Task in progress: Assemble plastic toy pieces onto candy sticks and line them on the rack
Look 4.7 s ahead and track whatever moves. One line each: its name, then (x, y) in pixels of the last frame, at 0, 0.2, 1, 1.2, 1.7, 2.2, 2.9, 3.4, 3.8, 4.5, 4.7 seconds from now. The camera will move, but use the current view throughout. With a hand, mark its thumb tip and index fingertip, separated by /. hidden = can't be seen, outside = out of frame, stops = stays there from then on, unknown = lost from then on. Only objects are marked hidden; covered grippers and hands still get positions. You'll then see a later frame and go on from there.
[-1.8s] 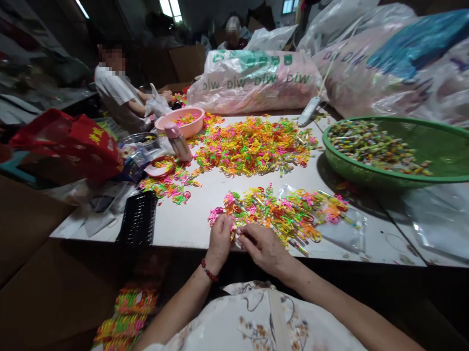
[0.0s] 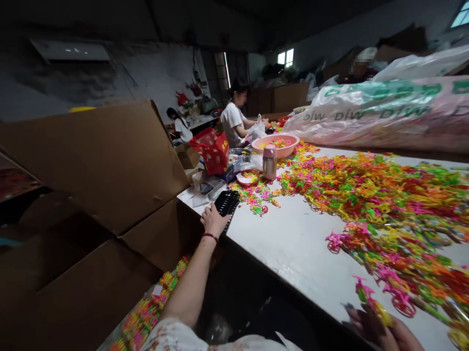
black plastic rack: (226, 207) (229, 205) (300, 249) (299, 250) (298, 250) (296, 247) (292, 240) (287, 236) (285, 235) (293, 235) (293, 235)
pink and yellow toy bicycle candy stick: hidden (380, 308) (354, 286) (350, 285) (346, 283) (347, 282) (323, 264) (285, 246) (271, 245) (267, 249) (261, 241)
left hand: (229, 214)/(214, 204) (231, 214)/(217, 204) (280, 249)/(282, 242) (277, 248)/(280, 245) (277, 244)/(280, 248) (282, 247)/(279, 245) (274, 256)/(275, 248) (265, 258)/(263, 249) (263, 258)/(265, 249) (261, 255)/(264, 248) (258, 247)/(260, 243)

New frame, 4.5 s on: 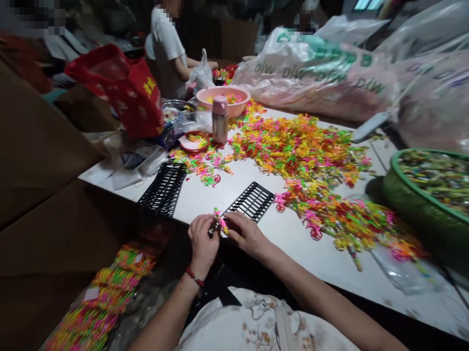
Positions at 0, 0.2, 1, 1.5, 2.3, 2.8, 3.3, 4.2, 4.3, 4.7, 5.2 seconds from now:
pink and yellow toy bicycle candy stick: (221, 223) (215, 214) (218, 212) (218, 212) hidden hidden hidden hidden hidden hidden hidden
pink and red toy bicycle candy stick: (282, 201) (282, 201) (275, 192) (249, 203) (219, 206) (221, 210) hidden hidden hidden hidden hidden
orange and red toy bicycle candy stick: hidden hidden hidden hidden hidden hidden (284, 190) (294, 191) (284, 195) (232, 199) (230, 208)
left hand: (215, 227)/(218, 220) (212, 220)/(213, 215) (217, 212)/(220, 197) (215, 214)/(219, 197) (218, 214)/(226, 199) (221, 209)/(225, 196) (225, 210)/(232, 198) (227, 210)/(234, 195) (227, 210)/(233, 193) (224, 207)/(227, 187) (229, 211)/(235, 193)
right hand: (228, 228)/(222, 219) (283, 218)/(276, 215) (282, 201)/(279, 201) (239, 212)/(239, 211) (218, 212)/(215, 212) (217, 212)/(219, 215) (268, 203)/(272, 204) (285, 200)/(283, 198) (272, 202)/(271, 202) (224, 206)/(227, 207) (225, 214)/(224, 211)

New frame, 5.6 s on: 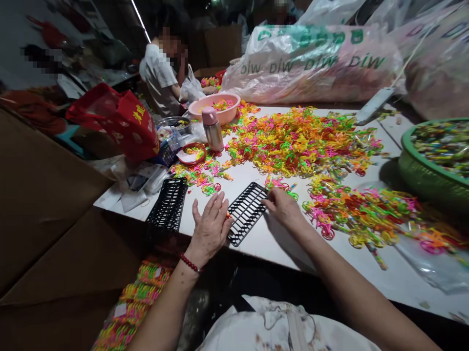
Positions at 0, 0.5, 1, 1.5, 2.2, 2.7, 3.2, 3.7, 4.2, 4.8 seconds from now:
pink toy bicycle candy stick with red wheels: (277, 185) (271, 185) (231, 202) (236, 207) (240, 208) (241, 203) (237, 214) (236, 218) hidden hidden
orange and green toy bicycle candy stick: hidden hidden hidden hidden hidden hidden hidden hidden (282, 176) (249, 198)
left hand: (231, 219)/(231, 203) (230, 220)/(234, 203) (230, 220)/(228, 197) (231, 215)/(234, 196) (230, 217)/(239, 199) (231, 217)/(237, 196) (231, 218)/(239, 200) (236, 218)/(241, 204) (239, 217)/(242, 203) (235, 216)/(237, 194)
right hand: (261, 201)/(264, 199) (266, 199)/(267, 195) (228, 212)/(227, 210) (234, 214)/(231, 213) (237, 215)/(233, 213) (233, 211)/(237, 213) (234, 213)/(231, 217) (247, 209)/(242, 202) (280, 179)/(277, 179) (239, 205)/(242, 207)

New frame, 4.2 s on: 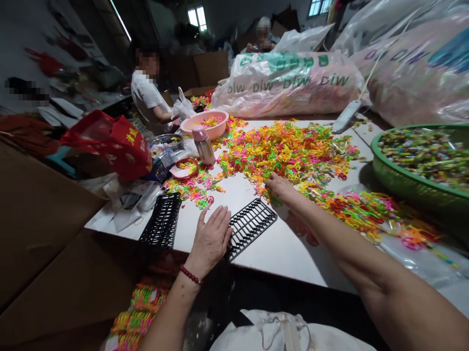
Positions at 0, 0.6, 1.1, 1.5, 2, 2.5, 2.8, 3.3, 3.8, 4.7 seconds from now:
orange and green toy bicycle candy stick: (270, 185) (239, 208) (232, 217) (234, 219) (236, 224) (237, 221) (239, 223) (237, 225) (239, 230) hidden
orange toy bicycle candy stick with green wheels: (273, 198) (273, 198) (273, 198) (273, 198) (273, 198) (273, 198) (273, 198) (273, 198) (275, 197) (253, 211)
left hand: (231, 227)/(233, 214) (227, 227)/(227, 205) (228, 227)/(228, 205) (228, 228)/(232, 208) (231, 228)/(235, 210) (232, 228)/(238, 210) (234, 228)/(240, 210) (233, 228)/(239, 210) (238, 229)/(241, 211) (236, 226)/(241, 206)
right hand: (270, 188)/(267, 188) (231, 216)/(234, 217) (229, 222)/(227, 221) (231, 225)/(226, 222) (235, 228)/(228, 222) (235, 225)/(230, 223) (238, 226)/(233, 225) (238, 226)/(233, 224) (267, 207)/(257, 203) (254, 216)/(253, 218)

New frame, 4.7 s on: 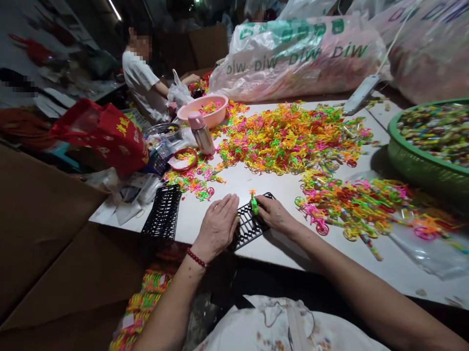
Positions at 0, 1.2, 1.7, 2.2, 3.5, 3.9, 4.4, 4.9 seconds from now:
orange toy bicycle candy stick with green wheels: (254, 203) (255, 227) (255, 227) (255, 227) hidden hidden hidden hidden
bright pink and red toy bicycle candy stick: (315, 218) (318, 217) (307, 218) (283, 215) (260, 225) stops
yellow and pink toy bicycle candy stick: hidden hidden hidden hidden (300, 202) (277, 204) (280, 209) (278, 212)
left hand: (237, 218)/(242, 198) (244, 220)/(246, 202) (254, 232)/(258, 213) (252, 229)/(256, 209) (261, 233)/(263, 212) (262, 235)/(262, 207) (256, 230)/(261, 206) (256, 230)/(263, 208)
right hand: (256, 207)/(254, 210) (326, 226)/(319, 225) (325, 226)/(319, 228) (278, 223)/(279, 225) (305, 210)/(304, 212) (272, 217)/(270, 218) (265, 217)/(269, 216) (264, 218)/(264, 216)

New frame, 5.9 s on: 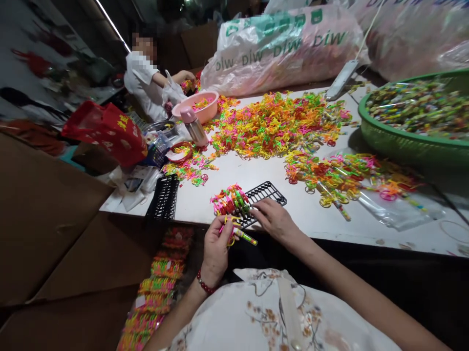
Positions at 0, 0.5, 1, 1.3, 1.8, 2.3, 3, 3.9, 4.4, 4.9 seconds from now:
yellow and pink toy bicycle candy stick: (234, 231) (245, 240) (253, 247) (257, 252) (258, 253) (257, 251) (260, 262) (254, 265) (255, 266) (256, 269)
green plastic toy wheel: hidden hidden (266, 232) (264, 237) (262, 239) (261, 241) (265, 252) (265, 265) (267, 267) (267, 270)
left hand: (232, 223)/(233, 223) (248, 236)/(246, 224) (256, 241)/(252, 232) (258, 245)/(254, 240) (261, 245)/(256, 241) (261, 243)/(256, 240) (267, 255)/(260, 242) (270, 277)/(264, 265) (269, 277)/(267, 266) (271, 279)/(266, 269)
right hand: (252, 212)/(250, 212) (250, 205)/(250, 205) (271, 236)/(266, 225) (270, 242)/(265, 231) (268, 244)/(261, 235) (267, 245)/(259, 235) (269, 257)/(264, 250) (275, 273)/(267, 269) (276, 275)/(265, 275) (284, 277)/(281, 288)

